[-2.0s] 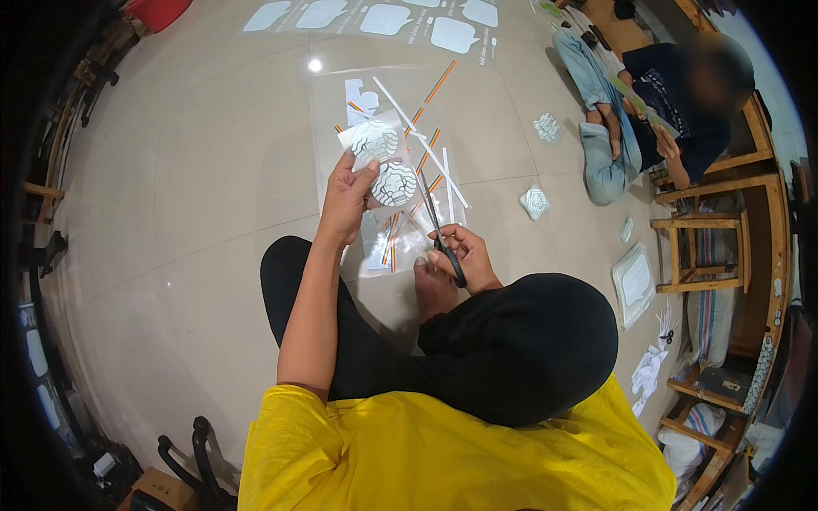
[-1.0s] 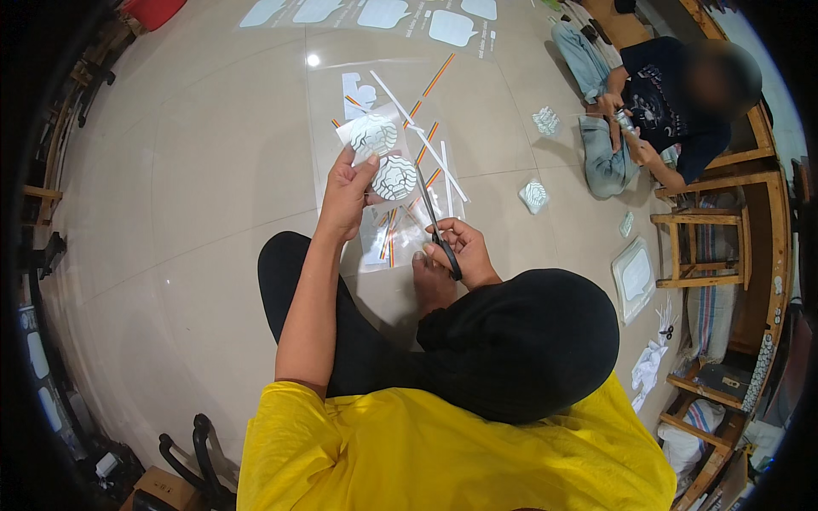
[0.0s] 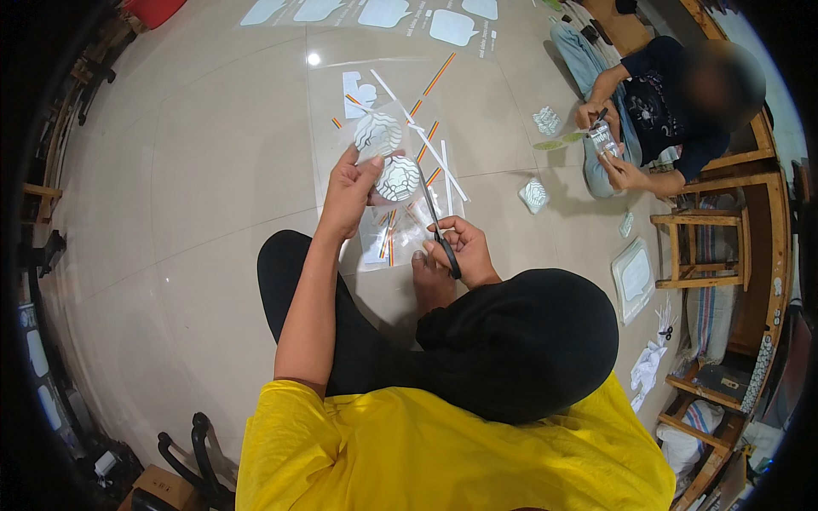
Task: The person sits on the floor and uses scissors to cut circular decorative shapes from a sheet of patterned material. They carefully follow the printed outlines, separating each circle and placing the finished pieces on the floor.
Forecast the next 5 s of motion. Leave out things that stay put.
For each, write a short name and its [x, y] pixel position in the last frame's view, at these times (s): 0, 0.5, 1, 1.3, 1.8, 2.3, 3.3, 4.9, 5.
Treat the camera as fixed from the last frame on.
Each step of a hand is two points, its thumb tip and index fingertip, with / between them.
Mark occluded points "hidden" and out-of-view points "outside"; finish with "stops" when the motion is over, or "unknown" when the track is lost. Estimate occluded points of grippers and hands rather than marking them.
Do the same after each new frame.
clear sheet with two patterned circles: [386, 156] [390, 158] [393, 160] [397, 161] [399, 163] [400, 164] [404, 166] stops
left hand: [383, 157]/[382, 139] [386, 162]/[386, 140] [391, 160]/[391, 142] [392, 161]/[392, 142] [395, 165]/[395, 145] [396, 164]/[396, 144] [400, 168]/[399, 147] [397, 158]/[398, 142] [398, 158]/[397, 142]

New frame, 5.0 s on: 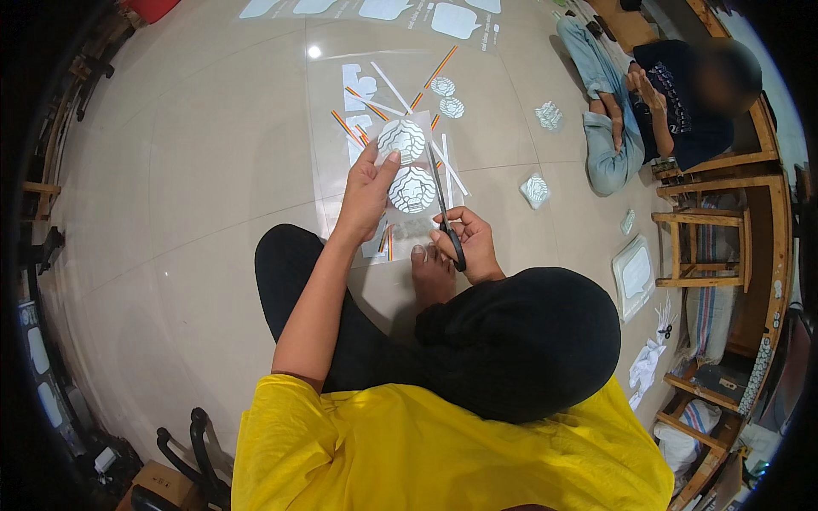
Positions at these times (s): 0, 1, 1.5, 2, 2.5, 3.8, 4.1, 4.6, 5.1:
black-handled scissors: [444, 211] [445, 212] [444, 213] [446, 212] [449, 207] [450, 199] [454, 191] [452, 184] [464, 166]
clear sheet with two patterned circles: [406, 165] [407, 162] [411, 165] [411, 165] [415, 168] [420, 171] [425, 173] [422, 175] [410, 184]
left hand: [397, 152]/[397, 135] [401, 153]/[399, 129] [404, 157]/[403, 135] [404, 154]/[402, 132] [407, 157]/[405, 138] [414, 162]/[408, 144] [417, 164]/[412, 145] [418, 167]/[416, 149] [409, 172]/[403, 158]
right hand: [431, 234]/[436, 220] [433, 236]/[436, 223] [433, 235]/[436, 222] [433, 233]/[437, 222] [434, 227]/[440, 216] [435, 220]/[442, 207] [439, 213]/[444, 199] [441, 205]/[444, 192] [449, 176]/[450, 171]

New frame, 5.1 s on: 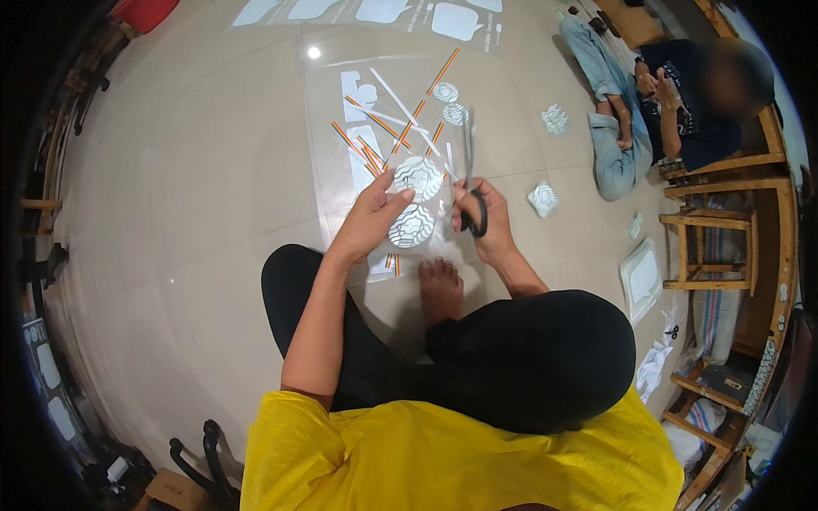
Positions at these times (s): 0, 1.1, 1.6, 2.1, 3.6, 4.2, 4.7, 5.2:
black-handled scissors: [469, 181] [424, 178] [412, 206] [412, 204] [415, 193] [419, 189] [447, 163] [440, 184]
clear sheet with two patterned circles: [414, 202] [352, 166] [347, 165] [352, 166] [363, 173] [368, 174] [391, 190] [387, 179]
left hand: [413, 191]/[405, 174] [365, 157]/[366, 153] [356, 155]/[362, 152] [362, 154]/[365, 150] [374, 162]/[380, 157] [378, 162]/[388, 162] [396, 182]/[399, 181] [385, 170]/[383, 160]
right hand: [454, 193]/[455, 187] [409, 196]/[418, 180] [404, 225]/[408, 210] [404, 224]/[408, 210] [404, 214]/[412, 203] [408, 205]/[414, 200] [427, 184]/[436, 170] [419, 205]/[431, 190]

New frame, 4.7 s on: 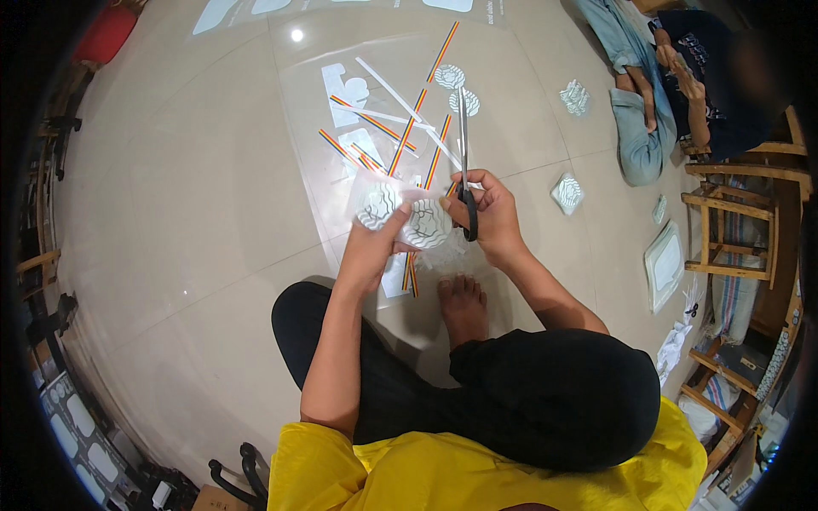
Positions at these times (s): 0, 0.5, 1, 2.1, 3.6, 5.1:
black-handled scissors: [464, 174] [457, 199] [444, 257] [447, 253] [445, 239] [447, 222]
clear sheet with two patterned circles: [401, 213] [394, 202] [375, 192] [381, 193] [398, 200] [412, 211]
left hand: [406, 205]/[409, 199] [391, 193]/[387, 177] [371, 189]/[366, 167] [376, 186]/[371, 166] [394, 195]/[386, 174] [411, 205]/[398, 179]
right hand: [443, 203]/[451, 182] [435, 227]/[447, 205] [439, 290]/[442, 264] [440, 281]/[444, 263] [438, 265]/[440, 247] [442, 250]/[442, 231]

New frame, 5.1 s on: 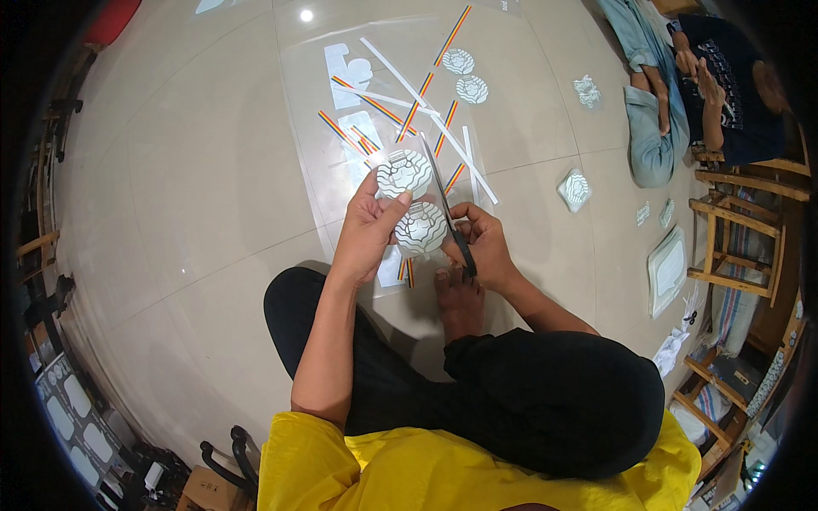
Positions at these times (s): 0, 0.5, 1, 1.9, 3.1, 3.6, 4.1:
black-handled scissors: [447, 213] [448, 208] [451, 194] [486, 163] [438, 224] [440, 224] [442, 219]
clear sheet with two patterned circles: [412, 201] [413, 204] [413, 210] [400, 192] [363, 187] [365, 187] [374, 189]
left hand: [410, 194]/[399, 165] [413, 196]/[405, 167] [414, 203]/[408, 173] [429, 214]/[427, 185] [375, 175]/[381, 160] [377, 175]/[382, 160] [385, 176]/[397, 168]
right hand: [441, 242]/[442, 222] [440, 228]/[442, 218] [440, 218]/[445, 205] [450, 181]/[470, 165] [429, 254]/[433, 232] [430, 253]/[434, 234] [429, 243]/[436, 227]

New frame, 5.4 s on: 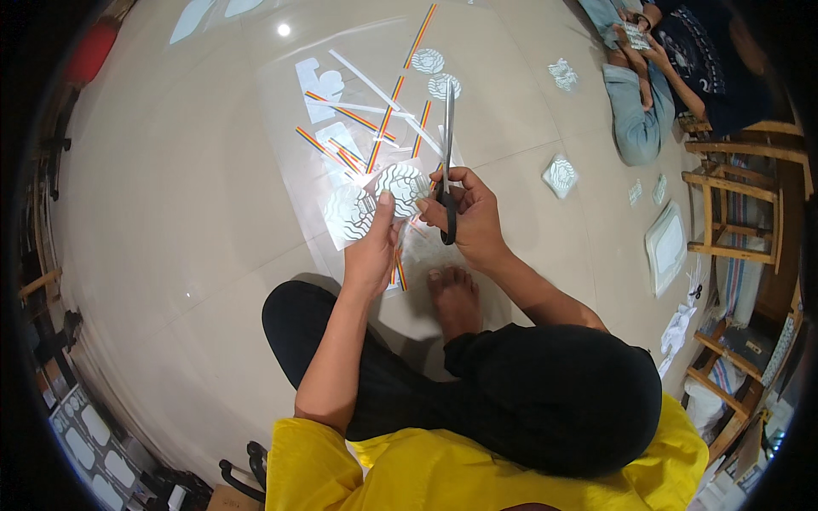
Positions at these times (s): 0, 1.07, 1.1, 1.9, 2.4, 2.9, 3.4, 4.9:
black-handled scissors: [446, 172] [416, 250] [417, 250] [414, 237] stops
clear sheet with two patterned circles: [376, 202] [359, 177] [362, 177] [377, 179] [377, 181] [383, 182] [392, 185] [385, 185]
left hand: [382, 192]/[388, 173] [342, 188]/[347, 152] [344, 188]/[350, 152] [359, 190]/[366, 156] [360, 191]/[367, 155] [367, 193]/[373, 159] [371, 195]/[385, 170] [367, 194]/[376, 169]
right hand: [423, 203]/[434, 178] [413, 281]/[415, 259] [413, 281]/[415, 258] [411, 270]/[415, 249] [413, 269]/[414, 248] [412, 264]/[414, 244] [411, 259]/[416, 239] [413, 261]/[428, 237]

